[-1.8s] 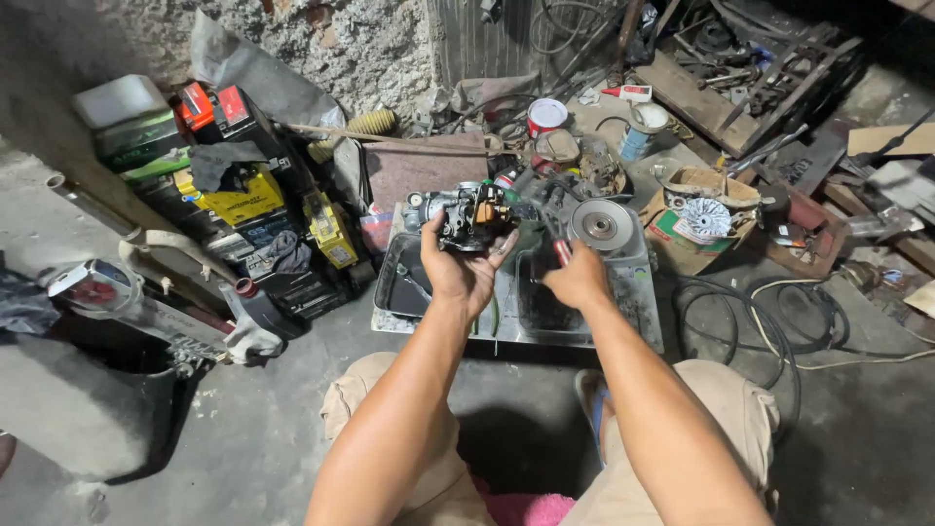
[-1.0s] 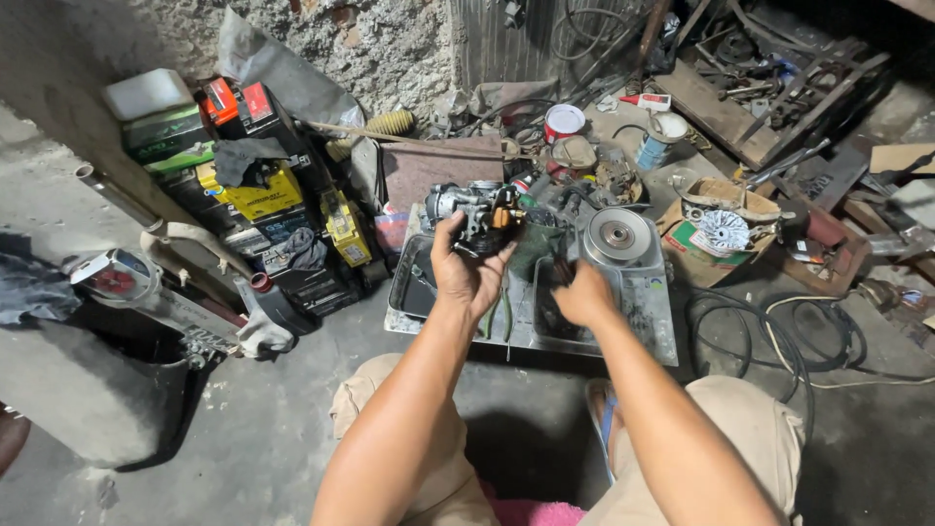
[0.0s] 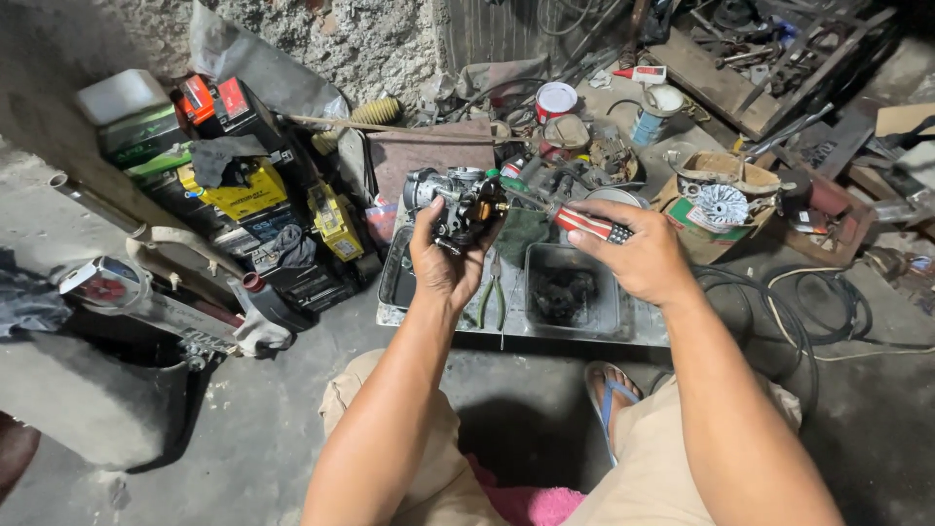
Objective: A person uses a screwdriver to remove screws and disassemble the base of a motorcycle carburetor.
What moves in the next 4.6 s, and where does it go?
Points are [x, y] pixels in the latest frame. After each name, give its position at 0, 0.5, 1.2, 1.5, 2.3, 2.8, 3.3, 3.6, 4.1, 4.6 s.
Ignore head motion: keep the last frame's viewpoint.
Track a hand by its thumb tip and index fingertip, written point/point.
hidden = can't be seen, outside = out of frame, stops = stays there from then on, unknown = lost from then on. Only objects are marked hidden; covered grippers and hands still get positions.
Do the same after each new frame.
stars-and-stripes screwdriver: [576, 221] [582, 218] [585, 218] [584, 219] [598, 252] [583, 230] [588, 207] stops
left hand: [440, 197]/[464, 195] [454, 198]/[473, 189] [456, 200]/[476, 192] [455, 201]/[477, 193] [466, 223]/[460, 222] [462, 208]/[469, 208] [459, 204]/[481, 201] stops
right hand: [570, 237]/[574, 206] [574, 233]/[578, 205] [579, 233]/[583, 203] [579, 234]/[583, 206] [608, 239]/[584, 243] [576, 244]/[582, 214] [639, 191]/[630, 195] [641, 190]/[624, 197] [628, 197]/[626, 198] [620, 202]/[632, 184]

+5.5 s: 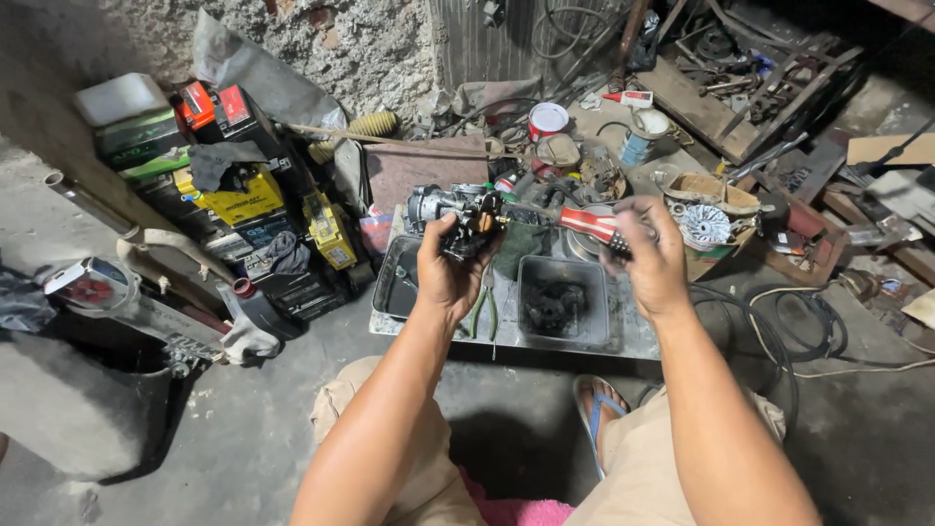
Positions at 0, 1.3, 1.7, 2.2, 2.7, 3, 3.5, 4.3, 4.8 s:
right hand: [622, 208]/[621, 204] [619, 213]/[623, 201] [601, 222]/[617, 205] [609, 217]/[624, 200] [631, 208]/[616, 210] [627, 212]/[616, 212] [611, 219]/[619, 206] [622, 214]/[617, 202] [640, 207]/[613, 210]

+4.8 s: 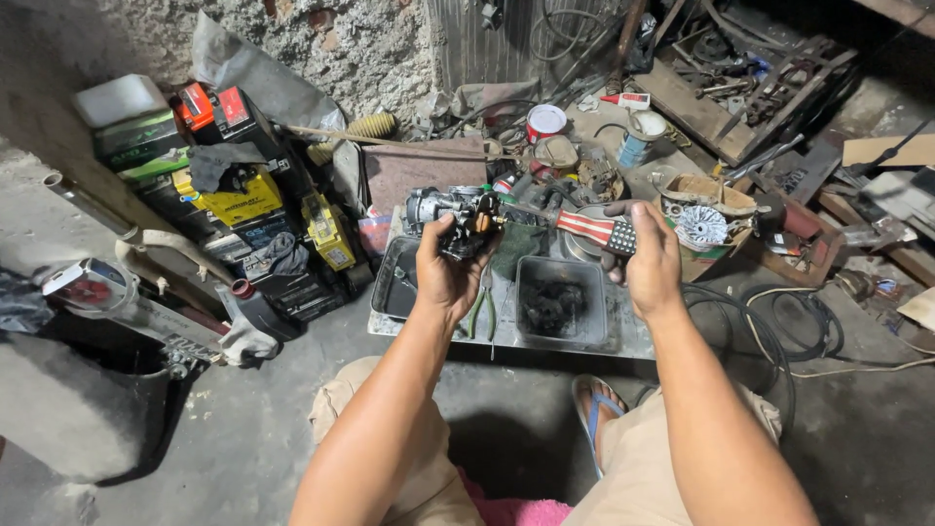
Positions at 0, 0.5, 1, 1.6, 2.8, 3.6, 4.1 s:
stars-and-stripes screwdriver: [574, 224] [572, 220] [572, 225] [561, 233] [589, 226] [581, 233] [513, 263]
right hand: [637, 207]/[609, 210] [597, 225]/[620, 199] [620, 213]/[611, 206] [566, 250]/[576, 227] [603, 241]/[609, 223] [583, 236]/[578, 222] [494, 275]/[500, 269]

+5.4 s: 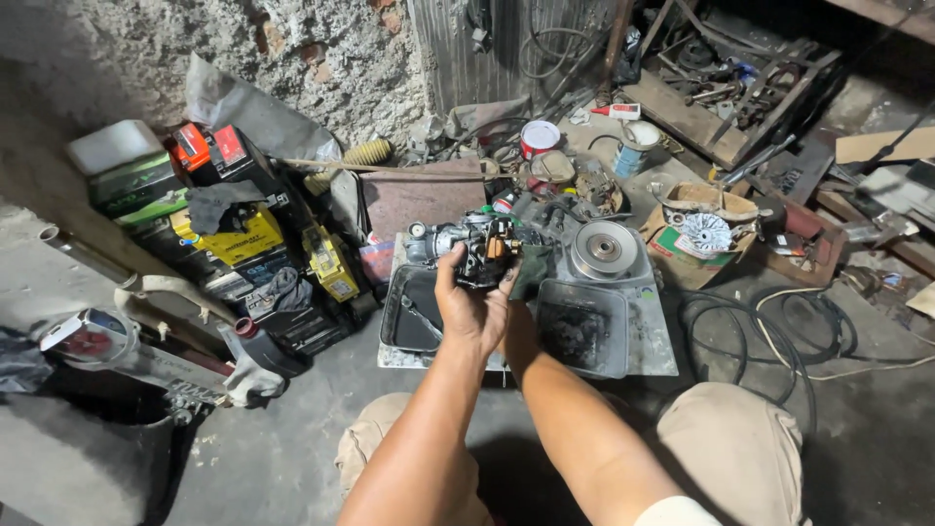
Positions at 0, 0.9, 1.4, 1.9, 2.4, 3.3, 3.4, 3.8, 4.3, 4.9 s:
metal motorcycle carburetor: [475, 248] [473, 255] [465, 250] [483, 246] [484, 247] [493, 248] [493, 248] [496, 248] [494, 249] [471, 252]
stars-and-stripes screwdriver: hidden hidden [568, 295] [556, 254] [558, 252] [565, 252] [566, 251] [571, 251] [576, 251] [583, 283]
orange carburetor float: [495, 247] [495, 250] [488, 245] [505, 248] [519, 246] [525, 249] [526, 248] [533, 249] [542, 247] [570, 286]
left hand: [461, 241]/[481, 235] [461, 245]/[480, 239] [454, 242]/[472, 237] [470, 244]/[487, 241] [484, 243]/[499, 240] [488, 242]/[508, 241] [489, 241]/[507, 240] [492, 238]/[510, 241] [492, 243]/[507, 247] [455, 242]/[479, 247]
right hand: [527, 299]/[533, 296] [507, 288]/[512, 280] [566, 319]/[577, 309] [507, 260]/[528, 232] [512, 254]/[532, 239] [523, 251]/[541, 225] [524, 251]/[541, 226] [527, 257]/[545, 230] [534, 255]/[554, 228] [562, 288]/[586, 269]

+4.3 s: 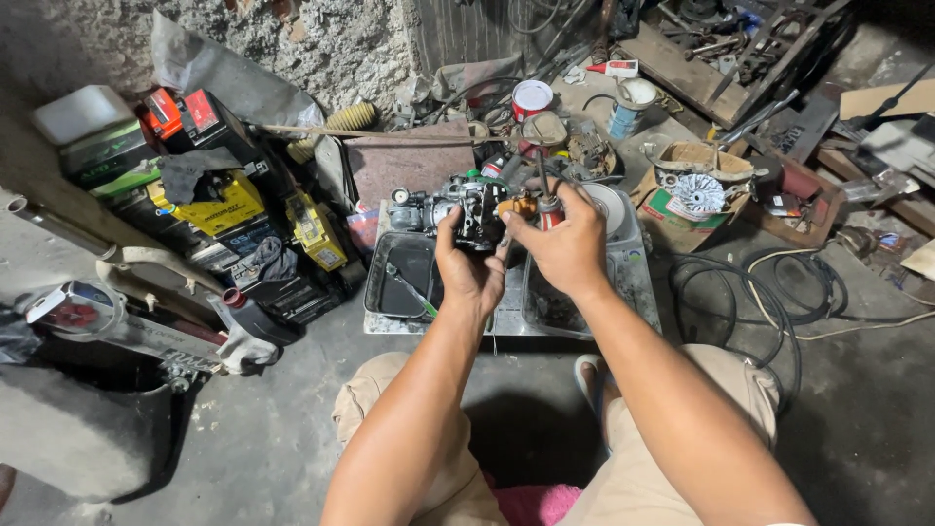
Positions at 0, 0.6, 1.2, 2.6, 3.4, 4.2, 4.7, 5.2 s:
metal motorcycle carburetor: [467, 212] [445, 215] [434, 215] stops
stars-and-stripes screwdriver: [549, 212] [565, 246] [548, 277] [543, 273] hidden [562, 295] stops
orange carburetor float: [513, 207] [551, 249] hidden hidden hidden [534, 279] stops
green-handled pliers: [480, 308] [480, 308] [480, 308] [480, 308] [480, 308] [480, 290] [480, 280] [483, 270]
left hand: [464, 205]/[482, 210] [426, 205]/[454, 210] [413, 207]/[445, 208] [415, 204]/[447, 208] [412, 204]/[447, 207] [408, 199]/[444, 196] [408, 199]/[444, 198] [405, 203]/[438, 202]
right hand: [507, 217]/[528, 188] [543, 252]/[568, 232] [546, 287]/[555, 263] [542, 279]/[552, 264] [535, 254]/[545, 236] [463, 303]/[477, 291] [473, 310]/[488, 300] [473, 288]/[487, 279]

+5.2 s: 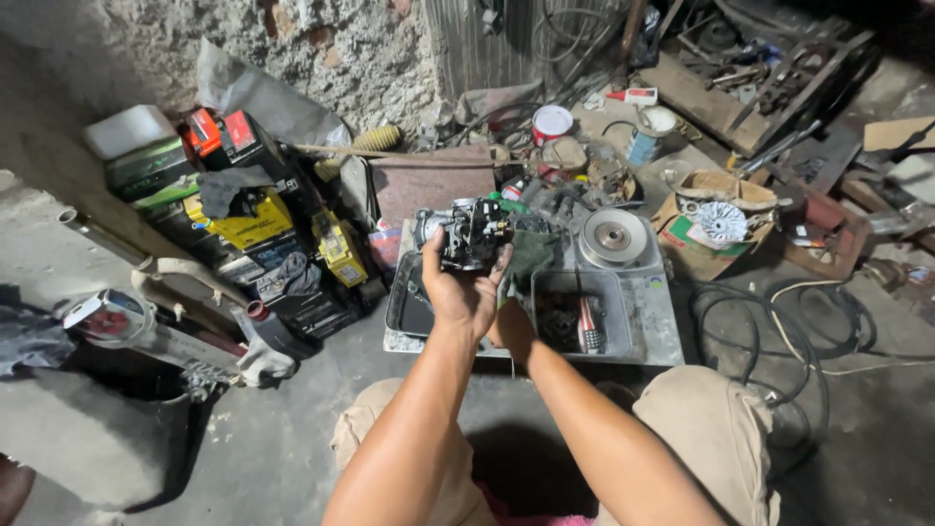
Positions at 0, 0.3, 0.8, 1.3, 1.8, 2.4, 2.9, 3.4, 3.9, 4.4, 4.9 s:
green-handled pliers: [510, 289] [538, 246] [549, 266] [533, 267] [532, 267] [535, 266] [531, 267] [544, 263] [551, 250] [549, 252] [576, 238]
left hand: [438, 221]/[468, 221] [445, 223]/[471, 223] [453, 219]/[474, 216] [451, 224]/[469, 220] [461, 225]/[477, 219] [464, 225]/[476, 221] [466, 229]/[472, 230] [435, 211]/[469, 218] [430, 209]/[495, 231] [439, 211]/[478, 215] [447, 207]/[486, 216]
right hand: [496, 306]/[509, 298] [530, 268]/[531, 249] [547, 280]/[553, 264] [529, 277]/[539, 259] [532, 272]/[539, 257] [535, 275]/[536, 259] [526, 273]/[530, 276] [535, 266]/[549, 253] [579, 256]/[566, 235] [556, 258]/[556, 238] [567, 237]/[563, 250]

